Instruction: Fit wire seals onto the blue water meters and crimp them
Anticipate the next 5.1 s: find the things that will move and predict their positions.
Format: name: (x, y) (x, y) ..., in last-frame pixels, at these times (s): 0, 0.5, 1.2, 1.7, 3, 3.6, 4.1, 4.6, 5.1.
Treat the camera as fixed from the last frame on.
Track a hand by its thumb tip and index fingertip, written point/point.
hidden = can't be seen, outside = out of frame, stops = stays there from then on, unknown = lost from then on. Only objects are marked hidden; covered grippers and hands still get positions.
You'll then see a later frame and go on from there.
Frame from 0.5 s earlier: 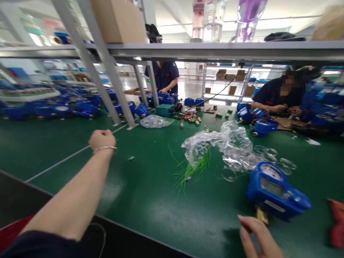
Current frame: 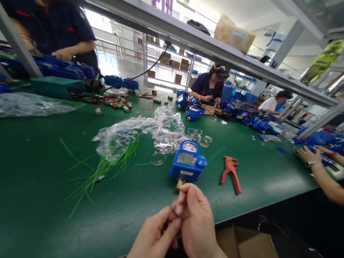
small blue seal with green wire: (178, 208) hidden hidden hidden (222, 191) (207, 191) (201, 189) (200, 190) (202, 185)
left hand: (186, 222)/(184, 233) (203, 184)/(202, 180) (201, 181)/(203, 182) (201, 187)/(202, 191) (194, 196)/(200, 196) (201, 199)/(201, 207) (196, 199)/(196, 207) (197, 200)/(195, 207) (198, 197)/(197, 202)
right hand: (195, 188)/(183, 189) (224, 180)/(221, 177) (209, 177)/(207, 175) (207, 176)/(205, 177) (219, 198)/(218, 189) (211, 209)/(213, 194) (203, 207)/(207, 197) (201, 209)/(204, 197) (199, 207)/(210, 185)

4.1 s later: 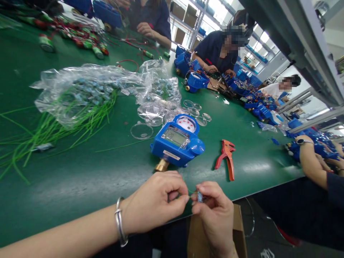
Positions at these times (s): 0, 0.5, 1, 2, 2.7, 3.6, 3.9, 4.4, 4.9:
small blue seal with green wire: (199, 197) (196, 199) (197, 193) (190, 189) (188, 192) (186, 201) (188, 199) (187, 195) (187, 190)
left hand: (184, 196)/(183, 207) (185, 196)/(181, 206) (188, 194)/(185, 200) (190, 189)/(193, 193) (190, 190)/(189, 211) (188, 194)/(179, 216) (190, 189)/(180, 211) (189, 182)/(180, 206) (189, 180)/(181, 201)
right hand: (192, 207)/(201, 195) (189, 207)/(196, 196) (187, 206)/(206, 180) (190, 201)/(191, 189) (189, 195)/(180, 208) (190, 206)/(185, 214) (192, 206)/(185, 205) (188, 200)/(184, 203) (190, 190)/(183, 200)

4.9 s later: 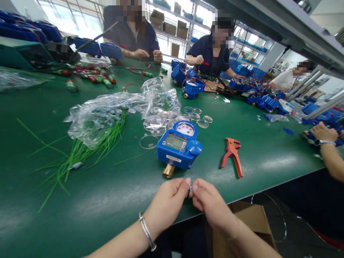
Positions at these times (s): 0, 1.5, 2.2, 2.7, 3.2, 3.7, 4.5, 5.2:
blue water meter: (178, 145) (178, 145) (178, 145) (183, 162) (196, 152) (197, 148) (197, 148) (205, 149)
small blue seal with green wire: (190, 188) (189, 178) (185, 176) hidden hidden hidden hidden hidden
small blue seal with green wire: hidden hidden hidden hidden (67, 182) (174, 171) (212, 232) hidden
left hand: (191, 179)/(186, 198) (188, 171)/(188, 186) (185, 171)/(183, 187) (164, 174)/(162, 155) (155, 150)/(154, 148) (147, 207)/(150, 211) (181, 181)/(182, 187) (193, 171)/(209, 143)
right hand: (193, 187)/(189, 197) (191, 176)/(188, 188) (188, 177)/(187, 183) unknown

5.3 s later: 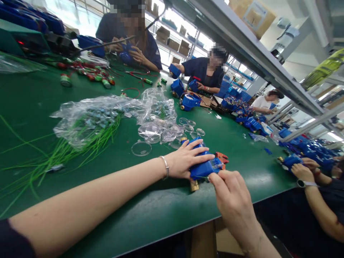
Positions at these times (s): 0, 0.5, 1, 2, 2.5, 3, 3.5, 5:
blue water meter: (203, 162) (196, 158) (195, 157) (199, 158) stops
small blue seal with green wire: hidden hidden hidden (210, 192) (202, 194) (202, 194) (201, 194) (198, 188)
left hand: (194, 179)/(213, 158) (186, 178)/(189, 169) (188, 174)/(192, 176) (195, 191)/(193, 196) (194, 188)/(191, 194) (194, 187)/(192, 193) (194, 191)/(191, 198) (196, 177)/(198, 197)
right hand: (217, 183)/(209, 176) (209, 171)/(205, 170) (199, 171)/(195, 171) (206, 197)/(216, 189) (199, 200)/(211, 191) (198, 201)/(211, 189) (198, 202)/(208, 187) (199, 194)/(203, 185)

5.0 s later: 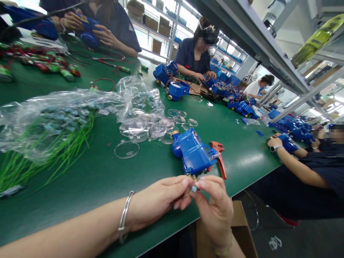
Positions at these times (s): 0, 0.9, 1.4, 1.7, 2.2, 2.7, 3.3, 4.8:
small blue seal with green wire: (194, 189) (195, 191) (194, 195) (195, 196) (195, 197) (194, 192) (189, 197) (201, 195)
left hand: (191, 177)/(196, 198) (200, 192)/(197, 193) (196, 194)/(196, 198) (197, 192)/(195, 196) (195, 192)/(196, 198) (197, 188)/(185, 211) (192, 187)/(185, 204) (200, 187)/(192, 201)
right hand: (196, 194)/(200, 186) (195, 200)/(193, 196) (200, 197)/(198, 216) (194, 207)/(196, 197) (198, 204)/(190, 210) (196, 206)/(192, 201) (192, 198)/(188, 207) unknown

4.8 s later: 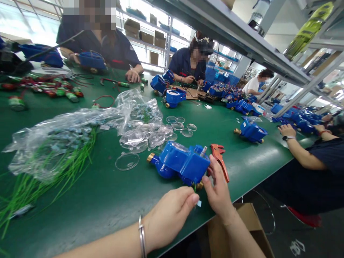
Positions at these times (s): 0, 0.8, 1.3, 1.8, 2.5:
small blue seal with green wire: (199, 204) (198, 199) (199, 191) stops
left hand: (197, 195)/(190, 211) (200, 192)/(192, 206) (201, 187)/(194, 200) (203, 183)/(197, 196) (201, 183)/(192, 195)

